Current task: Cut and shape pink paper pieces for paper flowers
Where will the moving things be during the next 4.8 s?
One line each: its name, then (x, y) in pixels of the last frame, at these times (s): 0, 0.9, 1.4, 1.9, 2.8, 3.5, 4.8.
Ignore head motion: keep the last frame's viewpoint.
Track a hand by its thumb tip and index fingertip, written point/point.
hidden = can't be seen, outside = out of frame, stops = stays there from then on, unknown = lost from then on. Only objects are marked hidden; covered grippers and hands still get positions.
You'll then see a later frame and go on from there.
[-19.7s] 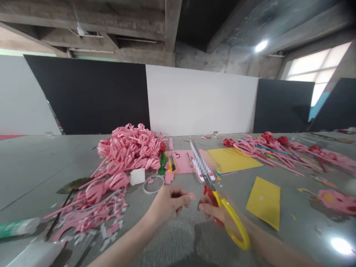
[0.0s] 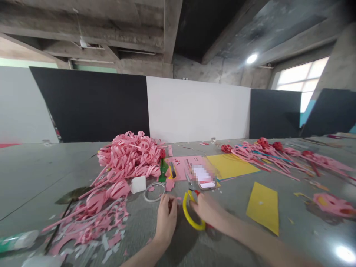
scissors with yellow and red handles: (192, 199) (186, 181) stops
small pink paper ring: (177, 200) (181, 199) (185, 201) (186, 203) (185, 202) stops
left hand: (177, 198)/(179, 205) (179, 197)/(179, 203) (183, 200)/(183, 204) (185, 201)/(185, 206) (184, 199)/(185, 204) (184, 198)/(183, 205) (170, 194)/(170, 193)
right hand: (194, 204)/(197, 208) (186, 197)/(184, 198) (187, 203)/(186, 206) (186, 205)/(188, 208) (187, 200)/(187, 204) (185, 202)/(186, 207) (187, 199)/(188, 205)

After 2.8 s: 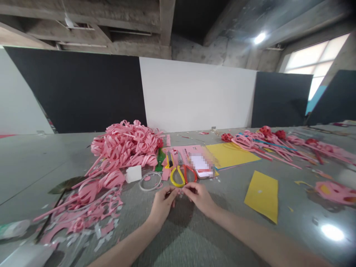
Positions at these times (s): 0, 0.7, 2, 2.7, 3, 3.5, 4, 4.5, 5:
thin white tape roll: (150, 181) (150, 181) (150, 181) (153, 170) (184, 208) stops
small pink paper ring: (180, 191) (180, 192) (180, 190) (181, 186) (193, 171) (180, 192) (185, 188) stops
left hand: (179, 188)/(180, 193) (179, 188)/(178, 195) (165, 183)/(165, 183) (152, 180)/(153, 186) (179, 215)/(180, 222) (174, 188)/(171, 197) (160, 179)/(160, 184) (155, 182)/(153, 188) (159, 186)/(159, 189)
right hand: (183, 189)/(182, 193) (180, 192)/(181, 197) (182, 189)/(183, 194) (185, 186)/(186, 191) (196, 173)/(195, 177) (183, 191)/(184, 195) (185, 190)/(183, 190) (184, 193)/(183, 194) (184, 193)/(183, 195)

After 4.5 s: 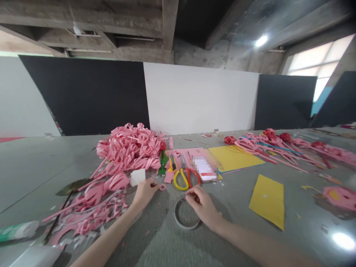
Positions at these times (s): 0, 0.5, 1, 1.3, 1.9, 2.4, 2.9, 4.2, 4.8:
thin white tape roll: (187, 213) (187, 213) (187, 213) (187, 213) (187, 213) (185, 212) (162, 187) (154, 187) (152, 188)
left hand: (159, 185)/(157, 190) (163, 189)/(163, 191) (159, 186)/(159, 189) (147, 179)/(149, 182) (152, 181)/(152, 185) (172, 199)/(170, 201) (156, 187)/(151, 193) (149, 178)/(146, 181) (198, 236)/(199, 236)
right hand: (188, 196)/(187, 197) (188, 197)/(187, 198) (188, 197)/(186, 199) (187, 196)/(187, 199) (188, 198)/(187, 200) (182, 229)/(183, 227) (181, 225)/(176, 212) (189, 195)/(187, 181) (192, 168)/(209, 154)

